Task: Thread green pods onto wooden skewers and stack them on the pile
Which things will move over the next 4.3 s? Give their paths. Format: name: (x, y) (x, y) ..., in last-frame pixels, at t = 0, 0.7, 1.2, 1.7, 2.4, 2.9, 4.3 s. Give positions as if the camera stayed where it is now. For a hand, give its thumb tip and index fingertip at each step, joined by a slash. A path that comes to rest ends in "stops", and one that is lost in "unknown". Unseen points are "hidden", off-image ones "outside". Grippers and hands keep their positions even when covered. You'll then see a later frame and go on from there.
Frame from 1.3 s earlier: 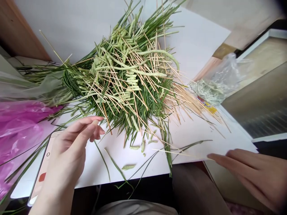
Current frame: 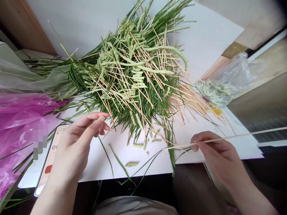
wooden skewer: (211, 140) (200, 148) (199, 145) (196, 143) (195, 144) (198, 142) (180, 167)
left hand: (103, 119)/(107, 116) (104, 120)/(107, 116) (104, 120)/(108, 116) (104, 120)/(107, 116) (104, 119)/(108, 116) (104, 119)/(108, 116) (145, 138)/(146, 135)
right hand: (196, 140)/(194, 143) (179, 130)/(187, 156) (171, 130)/(182, 154) (163, 128)/(178, 149) (159, 131)/(175, 151) (165, 128)/(179, 149) (209, 165)/(195, 188)

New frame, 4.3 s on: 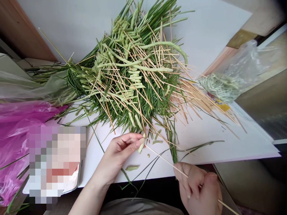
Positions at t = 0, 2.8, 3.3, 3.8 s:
wooden skewer: (182, 173) hidden hidden (186, 155)
curved green pod piece: (142, 145) hidden hidden (171, 143)
left hand: (143, 141)/(144, 138) (120, 133)/(144, 132) (129, 133)/(132, 146) (128, 137)/(127, 136)

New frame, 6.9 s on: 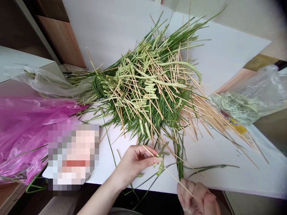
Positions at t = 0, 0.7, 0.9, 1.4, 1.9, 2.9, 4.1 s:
wooden skewer: (178, 181) (191, 174) (189, 177) (178, 181) (178, 181) (178, 180) (180, 182)
curved green pod piece: (161, 169) (176, 157) (174, 163) (164, 170) (163, 170) (163, 167) (167, 171)
short green pod piece: (158, 159) (171, 153) (169, 157) (157, 163) (157, 163) (158, 160) (162, 166)
thick green pod piece: (139, 175) (138, 172) (142, 149) (141, 145) (142, 146) (145, 146) (159, 158)
left hand: (162, 159)/(158, 159) (138, 173)/(139, 175) (144, 150)/(141, 151) (144, 142)/(142, 142) (145, 144)/(141, 146) (147, 144)/(147, 144) (163, 162)/(157, 161)
right hand: (209, 190)/(198, 212) (224, 184)/(213, 206) (224, 187)/(212, 210) (215, 192)/outside (215, 193)/outside (213, 193)/(199, 213) (215, 192)/(201, 212)

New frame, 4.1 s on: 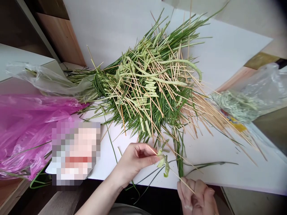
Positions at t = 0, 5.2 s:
left hand: (164, 157)/(158, 158) (150, 114)/(144, 117)

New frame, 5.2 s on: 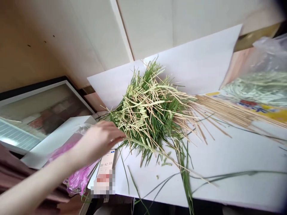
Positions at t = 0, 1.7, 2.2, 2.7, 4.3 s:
long green bean: (143, 145) (166, 164) (150, 166) (151, 168) (148, 166)
left hand: (125, 138)/(126, 140) (143, 166)/(143, 166) (146, 165)/(146, 168) (151, 171)/(149, 169) (150, 168)/(150, 171)

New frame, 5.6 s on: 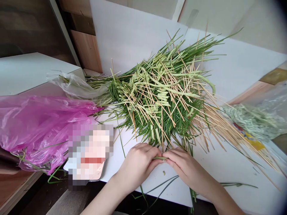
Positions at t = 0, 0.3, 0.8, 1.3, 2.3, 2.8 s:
long green bean: (161, 158) (163, 159) (166, 164) (156, 154) (164, 160) (168, 166)
left hand: (164, 160)/(161, 159) (163, 160)/(158, 165) (167, 156)/(160, 175) (158, 156)/(158, 152) (163, 162)/(163, 157) (170, 168)/(167, 169)
right hand: (167, 158)/(163, 164) (168, 159)/(165, 165) (193, 162)/(182, 159) (191, 161)/(180, 153) (171, 164)/(167, 165) (173, 164)/(173, 175)

